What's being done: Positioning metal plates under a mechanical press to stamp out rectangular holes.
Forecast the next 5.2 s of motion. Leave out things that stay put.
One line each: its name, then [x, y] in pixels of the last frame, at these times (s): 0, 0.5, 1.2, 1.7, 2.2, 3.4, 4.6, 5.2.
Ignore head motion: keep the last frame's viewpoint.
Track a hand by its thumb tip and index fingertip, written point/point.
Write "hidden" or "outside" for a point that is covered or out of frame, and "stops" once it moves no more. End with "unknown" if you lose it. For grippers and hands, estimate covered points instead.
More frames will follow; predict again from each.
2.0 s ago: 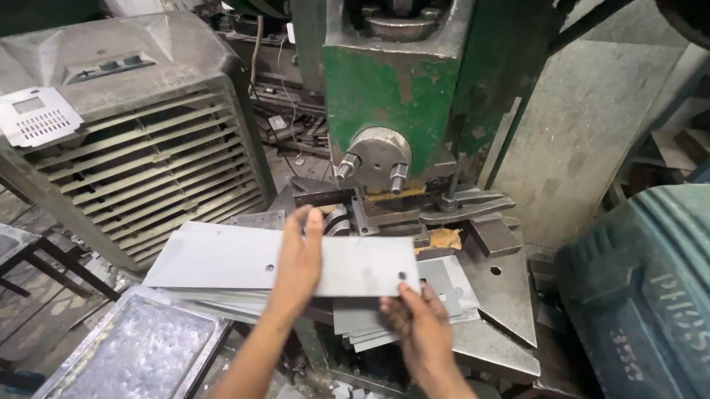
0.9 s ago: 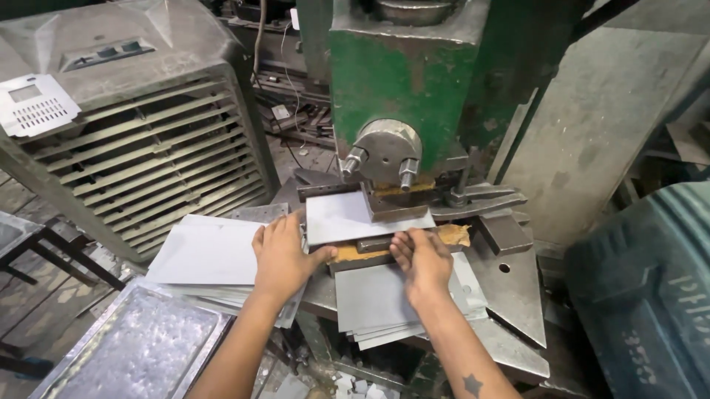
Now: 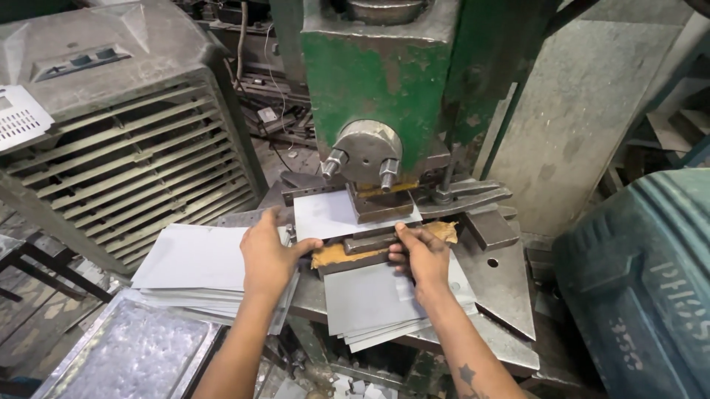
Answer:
gray metal plate: [354, 214] [354, 213] [355, 215] [364, 237] [399, 286] [394, 290] stops
gray metal plate: [209, 257] [209, 257] [209, 257] [209, 257] [209, 257] [346, 222] [355, 212] [355, 212]
left hand: [323, 244]/[281, 211] [323, 243]/[283, 218] [323, 246]/[275, 208] [287, 209]/[286, 216] [272, 206]/[273, 205] [272, 226]/[265, 215] [313, 243]/[270, 213] [313, 243]/[270, 213]
right hand: [400, 226]/[400, 237] [400, 226]/[398, 236] [404, 222]/[404, 239] [396, 229]/[392, 233] [418, 294]/[408, 318] [376, 236]/[373, 240] [383, 228]/[383, 236] [384, 228]/[384, 236]

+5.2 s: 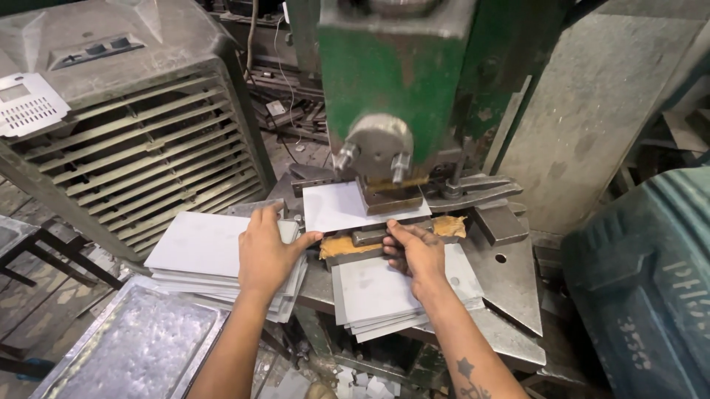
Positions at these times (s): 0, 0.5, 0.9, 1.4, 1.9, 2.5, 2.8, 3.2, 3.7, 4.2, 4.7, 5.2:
gray metal plate: [364, 206] [365, 204] [366, 209] [405, 284] [399, 285] stops
gray metal plate: [216, 244] [216, 244] [216, 244] [216, 244] [220, 250] [358, 243] [356, 214] [358, 203] stops
left hand: [321, 236]/[279, 206] [321, 233]/[276, 202] [319, 225]/[278, 204] [306, 214]/[277, 202] [218, 194]/[222, 211] [296, 209]/[283, 200] [288, 212]/[280, 202] [303, 214]/[283, 201] [324, 233]/[284, 200] stops
right hand: [392, 223]/[392, 231] [395, 218]/[393, 229] [397, 221]/[393, 227] [437, 310]/[432, 311] [392, 315]/[388, 326] [387, 257]/[384, 261] [395, 229]/[392, 229] [382, 220]/[382, 230] [391, 222]/[392, 231] stops

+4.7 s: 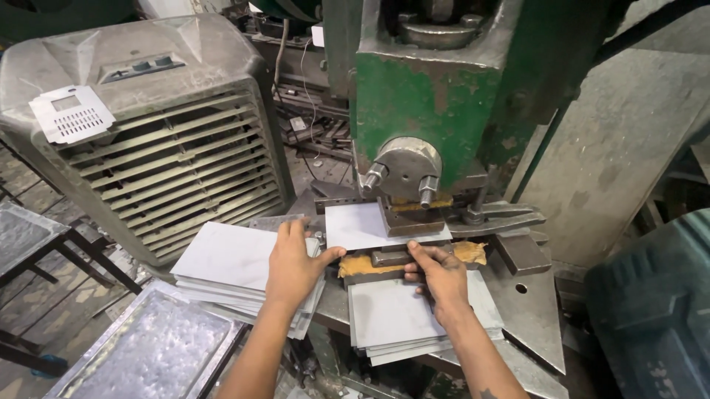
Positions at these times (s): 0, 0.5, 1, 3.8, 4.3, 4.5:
gray metal plate: [384, 224] [384, 223] [385, 224] [424, 312] stops
gray metal plate: [238, 256] [238, 256] [238, 256] [238, 256] [240, 262] [349, 289]
left hand: [345, 252]/[308, 221] [345, 248]/[306, 218] [346, 245]/[323, 233] [319, 223]/[312, 223] [297, 233]/[266, 222] [348, 236]/[329, 227]
right hand: [412, 245]/[413, 254] [414, 243]/[412, 254] [414, 244]/[413, 250] outside/[694, 105] [380, 326]/[368, 322] [380, 316]/[375, 315]

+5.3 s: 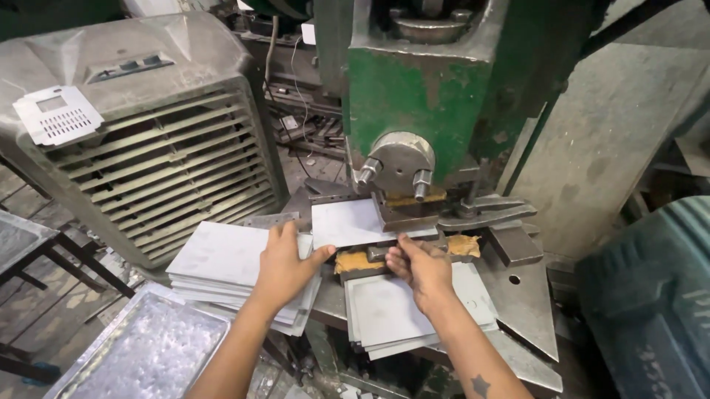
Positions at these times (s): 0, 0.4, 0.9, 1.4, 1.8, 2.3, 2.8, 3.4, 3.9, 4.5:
gray metal plate: [373, 223] [372, 224] [378, 224] [378, 223] [378, 223] [378, 222] [377, 224] [380, 227] [388, 240] [419, 304]
left hand: [334, 250]/[303, 224] [338, 250]/[299, 223] [352, 247]/[301, 226] [352, 246]/[300, 230] [351, 249]/[312, 220] [349, 249]/[307, 224] [352, 247]/[314, 229] [328, 224]/[315, 235] [319, 220]/[302, 223] [245, 200]/[242, 208]
right hand: [404, 236]/[402, 245] [406, 242]/[403, 249] [415, 241]/[415, 251] [419, 240]/[415, 249] [420, 239]/[416, 250] [418, 239]/[415, 248] [421, 242]/[415, 249] [417, 254]/[413, 257] [409, 251]/[406, 255] [417, 324]/[412, 342]

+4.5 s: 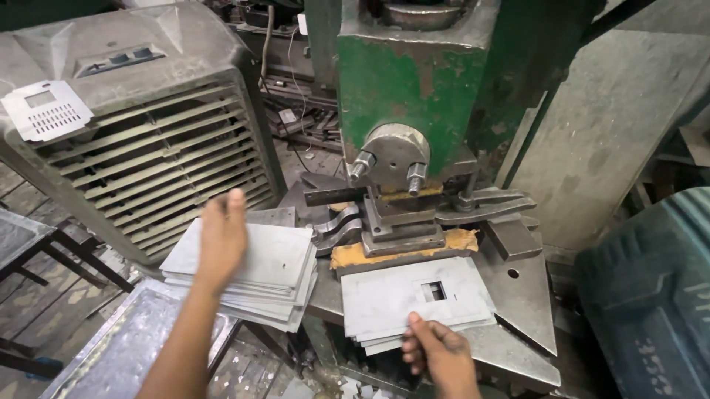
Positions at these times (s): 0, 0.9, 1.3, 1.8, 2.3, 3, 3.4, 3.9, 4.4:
gray metal plate: [238, 253] [317, 271] [372, 240] [374, 216] [377, 218] [377, 218] [377, 217] [378, 223] [416, 292]
left hand: [237, 193]/[235, 201] [297, 228]/[297, 227] [291, 228]/[280, 217] [338, 238]/[296, 216] [340, 239]/[291, 217] [340, 241]/[290, 220] [339, 238]/[288, 212] [325, 228]/[310, 231] [296, 210]/[305, 221]
right hand: [414, 316]/[410, 334] [374, 284]/[368, 292] [417, 263]/[413, 265] [421, 230]/[420, 239] [421, 231]/[418, 241] [421, 232]/[418, 242] [423, 229]/[420, 241] [422, 232]/[415, 241] [430, 304]/[428, 306]

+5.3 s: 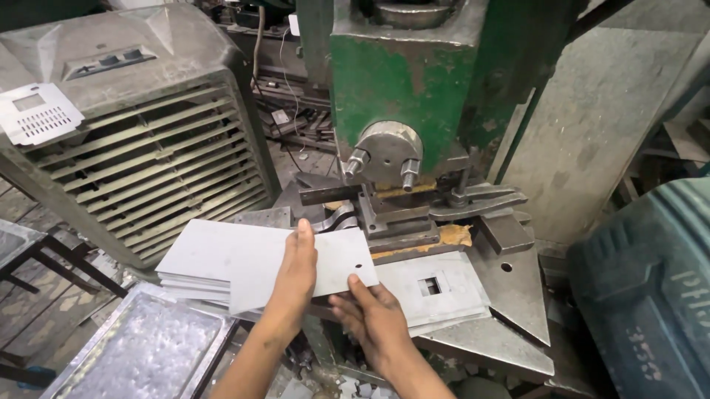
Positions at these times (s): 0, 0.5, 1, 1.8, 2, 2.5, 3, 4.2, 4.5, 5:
gray metal plate: [304, 269] [276, 267] [370, 237] [369, 217] [365, 219] [367, 218] [374, 216] [375, 217] [373, 212] [416, 290]
left hand: [300, 224]/[317, 232] [264, 214]/[269, 210] [237, 234]/[228, 232] [341, 250]/[303, 214] [339, 246]/[297, 216] [341, 245]/[290, 217] [345, 245]/[307, 221] [345, 241]/[308, 216] [339, 234]/[313, 223] [309, 215]/[301, 218]
right hand: [355, 278]/[349, 283] [324, 281]/[303, 295] [416, 243]/[405, 250] [399, 234]/[399, 241] [398, 235]/[399, 240] [398, 234]/[399, 243] [405, 231]/[405, 242] [406, 231]/[408, 241] [409, 228]/[402, 232] [451, 311]/[444, 314]

